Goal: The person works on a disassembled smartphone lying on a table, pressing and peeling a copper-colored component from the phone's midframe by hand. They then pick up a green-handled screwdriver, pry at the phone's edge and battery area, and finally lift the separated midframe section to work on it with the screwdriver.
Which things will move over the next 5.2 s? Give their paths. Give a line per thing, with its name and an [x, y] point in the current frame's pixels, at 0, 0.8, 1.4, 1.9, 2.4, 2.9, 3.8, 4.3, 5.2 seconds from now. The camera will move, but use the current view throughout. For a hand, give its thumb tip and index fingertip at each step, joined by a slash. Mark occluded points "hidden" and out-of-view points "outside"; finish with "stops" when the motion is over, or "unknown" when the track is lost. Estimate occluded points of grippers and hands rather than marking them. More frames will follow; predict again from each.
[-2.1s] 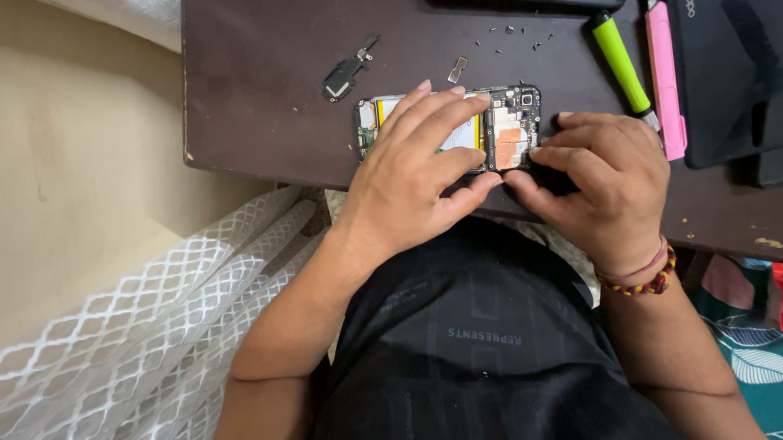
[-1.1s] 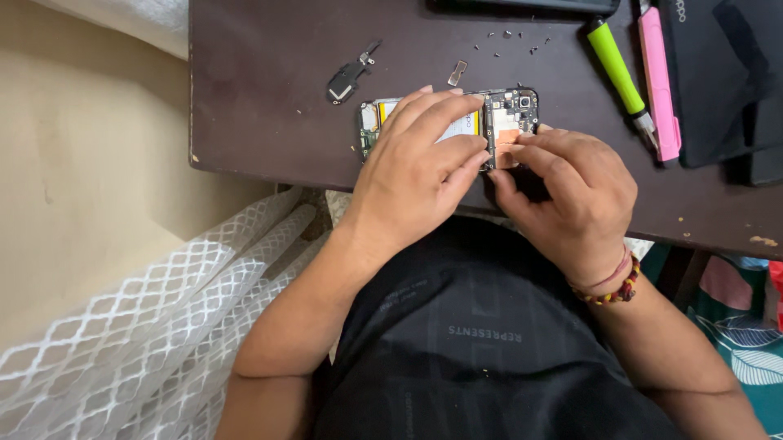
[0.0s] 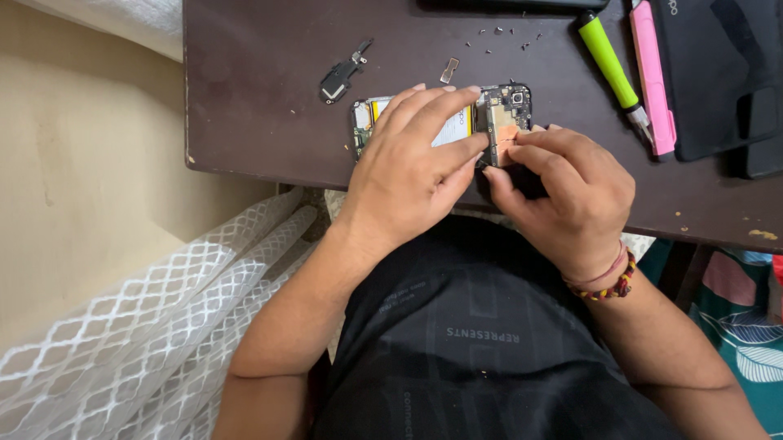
left hand: [473, 164]/[480, 140] [480, 164]/[480, 140] [486, 170]/[480, 145] [479, 171]/[475, 145] [478, 171]/[474, 145] [478, 175]/[474, 149] [474, 178]/[472, 150] [472, 175]/[469, 151] [467, 178]/[464, 150]
right hand: [495, 167]/[517, 150] [493, 167]/[516, 155] [501, 172]/[516, 154] [495, 170]/[508, 154] [494, 171]/[509, 154] [499, 174]/[501, 146] [490, 176]/[495, 150] [486, 174]/[498, 148] [484, 170]/[483, 143]

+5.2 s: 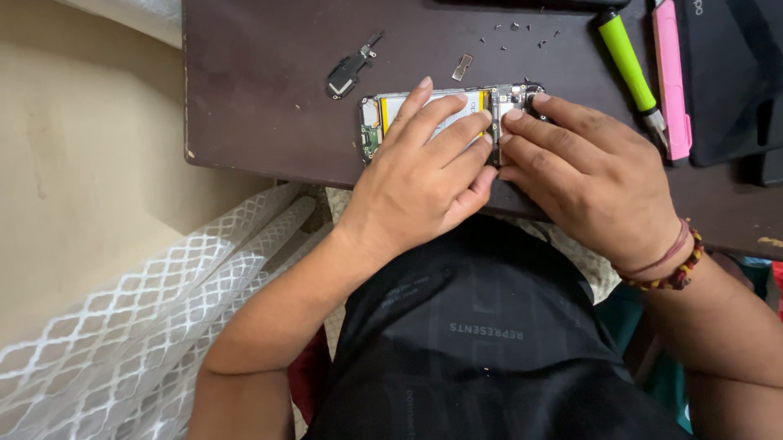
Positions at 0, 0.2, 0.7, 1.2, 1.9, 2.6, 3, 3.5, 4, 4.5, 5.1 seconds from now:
opened smartphone: [453, 127] [452, 126] [450, 127] [451, 127] [448, 126] [451, 121] [449, 120] [449, 131] [453, 148] [469, 142] [456, 123]
green-handled screwdriver: [630, 66] [630, 66] [630, 66] [630, 66] [630, 66] [630, 66] [630, 66] [630, 66] [630, 66] [630, 66] [679, 224]
left hand: [487, 174]/[485, 145] [487, 173]/[485, 143] [487, 173]/[483, 146] [486, 172]/[467, 166] [483, 173]/[484, 136] [493, 170]/[502, 112] [489, 167]/[509, 116] [491, 176]/[504, 121] [470, 181]/[503, 142] [445, 168]/[498, 128] [460, 155]/[505, 134]
right hand: [505, 166]/[507, 138] [509, 168]/[510, 140] [507, 168]/[507, 139] [503, 164]/[504, 138] [512, 162]/[498, 139] [519, 158]/[535, 139] [513, 153]/[536, 145] [611, 137]/[612, 135] [620, 192]/[622, 187] [625, 139]/[661, 105] [642, 193]/[657, 193]

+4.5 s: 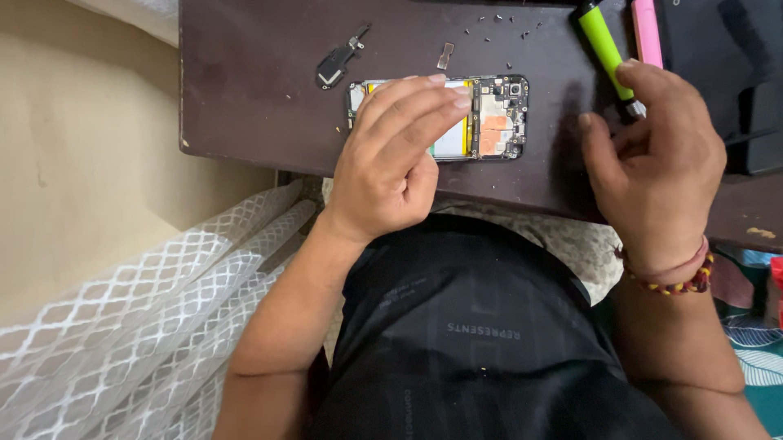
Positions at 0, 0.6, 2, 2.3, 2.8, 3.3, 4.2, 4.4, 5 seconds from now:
opened smartphone: [437, 120] [426, 104] [429, 115] stops
green-handled screwdriver: [608, 56] [654, 208] [531, 236] [537, 236] [568, 217] [566, 226] [550, 239] stops
left hand: [416, 148]/[461, 103] [432, 135]/[472, 112] [441, 138]/[464, 111] [438, 138]/[465, 110] [438, 134]/[467, 96] [436, 124]/[467, 75] unknown
right hand: [594, 119]/[624, 83] [603, 167]/[618, 167] [490, 213]/[511, 228] [493, 212]/[517, 222] [507, 195]/[525, 191] [499, 203]/[521, 197] [493, 214]/[513, 213] stops

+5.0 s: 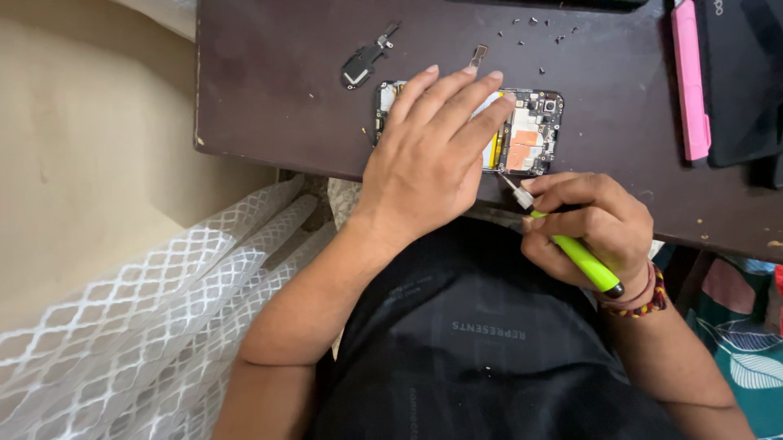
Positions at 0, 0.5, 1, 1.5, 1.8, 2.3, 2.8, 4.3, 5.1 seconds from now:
green-handled screwdriver: [566, 242] [570, 244] [587, 246] [579, 249] [583, 247] [595, 229] [607, 211] [575, 245] [576, 238]
left hand: [475, 142]/[508, 96] [472, 148]/[507, 99] [475, 163]/[523, 102] [486, 171]/[532, 100] [484, 172]/[533, 98] [475, 172]/[532, 99] unknown
right hand: [523, 219]/[545, 222] [526, 219]/[548, 219] [541, 213]/[568, 216] [539, 208]/[562, 220] [538, 207]/[561, 219] [537, 207]/[562, 209] [552, 198]/[569, 198] [526, 227]/[550, 234] [525, 215]/[548, 224]

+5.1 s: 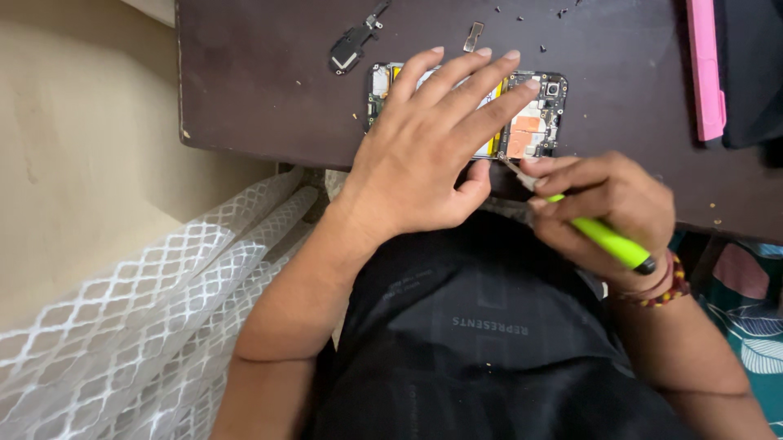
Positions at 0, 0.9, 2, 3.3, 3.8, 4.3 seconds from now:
green-handled screwdriver: [585, 224] [662, 203] [578, 228] [571, 234] [576, 237] [544, 219]
thin antenna cable: hidden hidden hidden [447, 164] [452, 173] [467, 195]
left hand: [477, 161]/[533, 80] [363, 121]/[382, 51] [375, 154]/[377, 119] [411, 203]/[415, 191] [403, 191]/[390, 178] [400, 219]/[385, 199]
right hand: [530, 201]/[555, 210] [650, 184]/[610, 195] [516, 220]/[534, 208] [507, 223]/[530, 214] [512, 223]/[531, 216] [499, 185]/[514, 163]

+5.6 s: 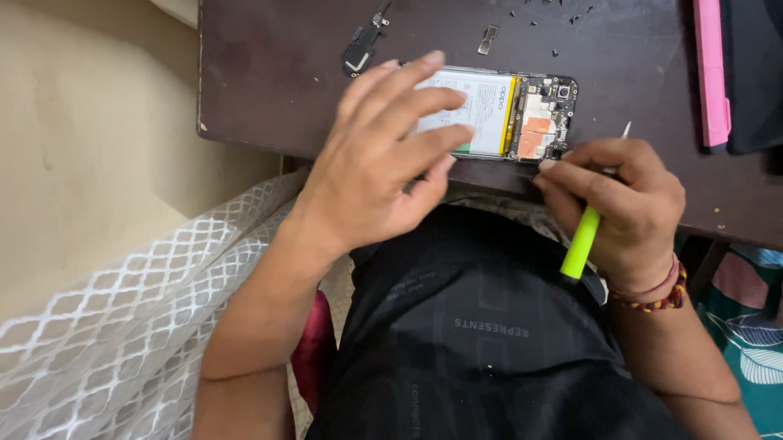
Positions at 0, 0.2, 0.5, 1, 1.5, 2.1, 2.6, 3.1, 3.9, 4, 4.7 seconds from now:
green-handled screwdriver: [593, 214] [587, 221] [585, 224] [588, 223] [615, 197] [587, 201] [584, 193] [614, 187] [593, 156] [591, 158] [615, 152]
thin antenna cable: [504, 175] [513, 188] [515, 187] [519, 183] hidden hidden hidden hidden [534, 166] stops
left hand: [441, 161]/[463, 136] [468, 180]/[501, 144] [494, 195]/[530, 142] [497, 177]/[526, 138] [495, 162]/[522, 140] [491, 172]/[520, 148] [493, 166]/[516, 144] [489, 164]/[525, 140] [494, 157]/[528, 128] [494, 156]/[525, 132] [490, 161]/[532, 131]
right hand: [542, 179]/[551, 166] [538, 192]/[543, 179] [537, 191]/[543, 178] [541, 189]/[547, 177] [562, 170]/[576, 143] [547, 171]/[556, 158] [551, 169]/[541, 149] [566, 151]/[557, 134] [539, 140]/[551, 104] [537, 141]/[549, 103] [583, 123]/[588, 106]

